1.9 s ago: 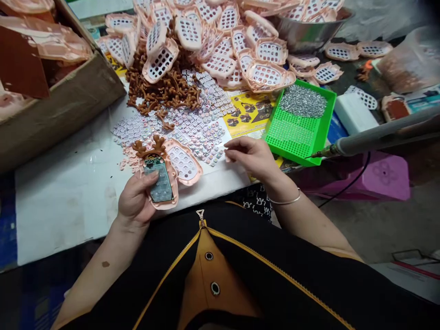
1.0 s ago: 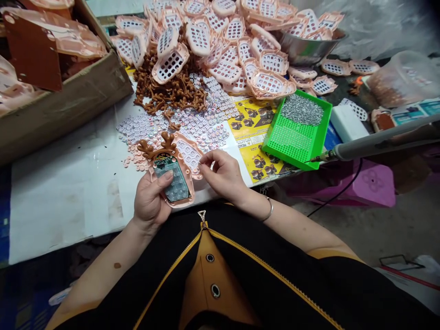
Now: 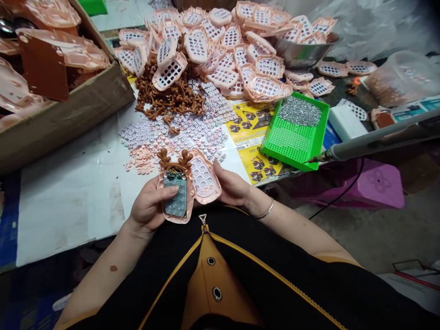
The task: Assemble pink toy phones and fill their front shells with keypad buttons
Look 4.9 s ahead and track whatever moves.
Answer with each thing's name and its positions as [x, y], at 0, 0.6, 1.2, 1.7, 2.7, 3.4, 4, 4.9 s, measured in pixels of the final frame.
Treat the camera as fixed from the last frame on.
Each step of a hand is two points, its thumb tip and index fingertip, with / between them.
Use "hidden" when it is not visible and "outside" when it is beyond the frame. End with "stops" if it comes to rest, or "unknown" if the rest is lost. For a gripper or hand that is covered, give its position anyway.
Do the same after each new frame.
pink toy phone body with brown antlers: [177, 194] [187, 193] [171, 183] [171, 172] [197, 159] [201, 162] [199, 166] [208, 165]
pink front shell with keypad fitted: [203, 177] [214, 181] [222, 167] [209, 163] [209, 166] [213, 168] [205, 171] [215, 168]
left hand: [180, 187]/[182, 180] [190, 188]/[194, 188] [160, 169]/[179, 152] [164, 154]/[173, 149] [215, 164]/[202, 145] [214, 162]/[197, 142] [209, 161]/[206, 153] [215, 163]/[208, 151]
right hand: [208, 159]/[190, 173] [225, 157]/[189, 184] [244, 159]/[205, 171] [219, 172]/[195, 163] [200, 187]/[190, 163] [203, 193]/[192, 167] [198, 182]/[195, 163] [217, 172]/[205, 155]

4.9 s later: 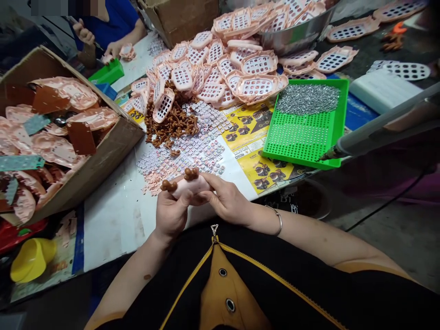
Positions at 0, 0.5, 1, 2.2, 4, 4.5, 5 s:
pink toy phone body with brown antlers: [190, 187] [200, 179] [167, 184] [264, 176] [260, 186] [257, 190] [255, 183]
gray electric screwdriver: [388, 126] [388, 126] [388, 126] outside hidden hidden outside
left hand: [191, 188]/[192, 174] [201, 189]/[196, 181] [143, 174]/[164, 163] [273, 164]/[274, 163] [278, 183]/[273, 173] [275, 184]/[271, 179] [266, 179]/[263, 171]
right hand: [199, 193]/[191, 177] [206, 179]/[199, 176] [170, 201]/[168, 179] [402, 103]/[405, 76] unknown

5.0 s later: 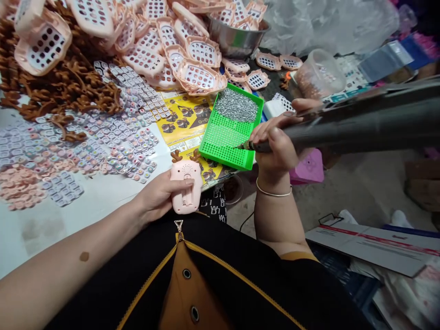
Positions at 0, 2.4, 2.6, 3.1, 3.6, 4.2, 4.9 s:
pink toy phone body with brown antlers: [186, 186] [187, 187] [186, 183] [192, 193] [174, 164] stops
gray electric screwdriver: [351, 124] [334, 170] [352, 152] [338, 110] [326, 131] [297, 183] [295, 175]
left hand: [197, 183]/[196, 173] [198, 181]/[200, 172] [196, 178]/[197, 171] [195, 197]/[204, 189] [175, 159]/[174, 148] stops
right hand: [265, 130]/[261, 106] [211, 181]/[215, 148] [263, 165]/[286, 125] [263, 125]/[273, 109] unknown

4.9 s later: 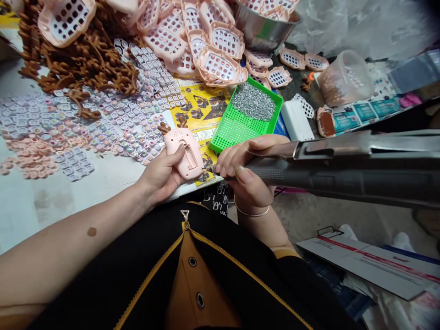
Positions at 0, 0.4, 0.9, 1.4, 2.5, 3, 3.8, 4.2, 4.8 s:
pink toy phone body with brown antlers: [184, 153] [185, 153] [185, 153] [187, 152] [184, 153] [182, 157] [122, 218] [84, 231] outside
gray electric screwdriver: [337, 168] [331, 166] [398, 120] [356, 108] hidden [353, 198] [275, 161] stops
left hand: [187, 148]/[189, 137] [189, 148]/[192, 138] [189, 149]/[190, 138] [189, 148]/[191, 138] [190, 149]/[188, 140] [181, 147]/[187, 142] [112, 249]/[137, 191] [35, 208]/[90, 201] outside
right hand: [235, 177]/[247, 149] [212, 181]/[225, 166] [294, 125]/[315, 106] [278, 119]/[292, 102] unknown

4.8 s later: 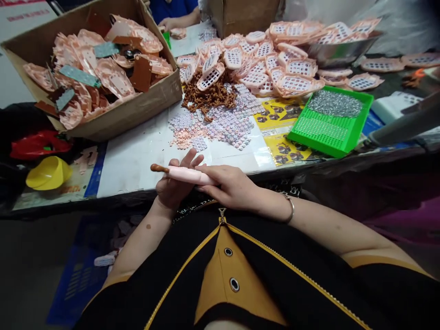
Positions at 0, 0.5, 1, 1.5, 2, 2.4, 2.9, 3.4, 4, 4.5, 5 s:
pink toy phone body with brown antlers: [188, 175] [162, 178] hidden hidden hidden hidden hidden hidden hidden hidden hidden
pink front shell with keypad holes: [211, 76] [211, 76] [211, 76] [211, 76] [211, 76] [214, 68] [225, 105] [232, 114] [212, 124] [200, 122] [206, 119]
white keypad button sheet: hidden hidden hidden hidden hidden hidden hidden hidden [247, 129] [241, 129] [226, 113]
left hand: [175, 181]/[176, 168] [146, 182]/[151, 170] [109, 202]/[106, 205] [190, 157]/[191, 155] [207, 149]/[210, 148] [209, 122]/[205, 117] [222, 93]/[230, 91] [204, 89]/[232, 94] [197, 88]/[224, 91] [180, 91]/[208, 98] [186, 98]/[208, 98]
right hand: [198, 189]/[190, 172] [199, 184]/[194, 161] [198, 177]/[196, 176] [215, 141]/[217, 151] [221, 71]/[215, 74] [218, 60]/[218, 71] [232, 118]/[230, 112] [241, 109]/[235, 114] [243, 133]/[238, 129] [241, 132]/[231, 131] [234, 112]/[235, 114]

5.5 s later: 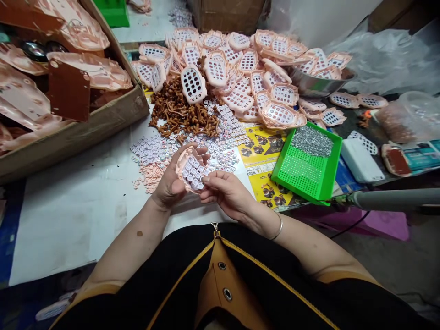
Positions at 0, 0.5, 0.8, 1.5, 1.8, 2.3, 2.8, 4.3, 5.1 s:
pink front shell with keypad holes: [190, 170] [191, 174] [187, 171] [141, 152] [145, 152] [144, 154] [145, 154] [176, 167] [183, 168]
white keypad button sheet: [195, 172] [192, 175] [187, 173] [138, 153] [142, 153] [142, 154] [143, 154] [175, 167] [182, 168]
small pink button strip: hidden hidden hidden hidden hidden [176, 160] [185, 154] [185, 184] [189, 184]
left hand: [177, 187]/[193, 147] [161, 175]/[195, 149] [159, 172]/[197, 151] [76, 151]/[133, 130] [87, 145]/[137, 132] [80, 151]/[133, 134] [85, 144]/[139, 135] [137, 145]/[179, 144] [150, 143]/[188, 145]
right hand: [200, 178]/[206, 184] [194, 191]/[196, 182] [189, 207]/[180, 180] [181, 172]/[181, 171] [178, 171]/[177, 168] [172, 169]/[176, 169] [184, 155]/[183, 159] [197, 189]/[186, 188] [198, 158]/[195, 162]

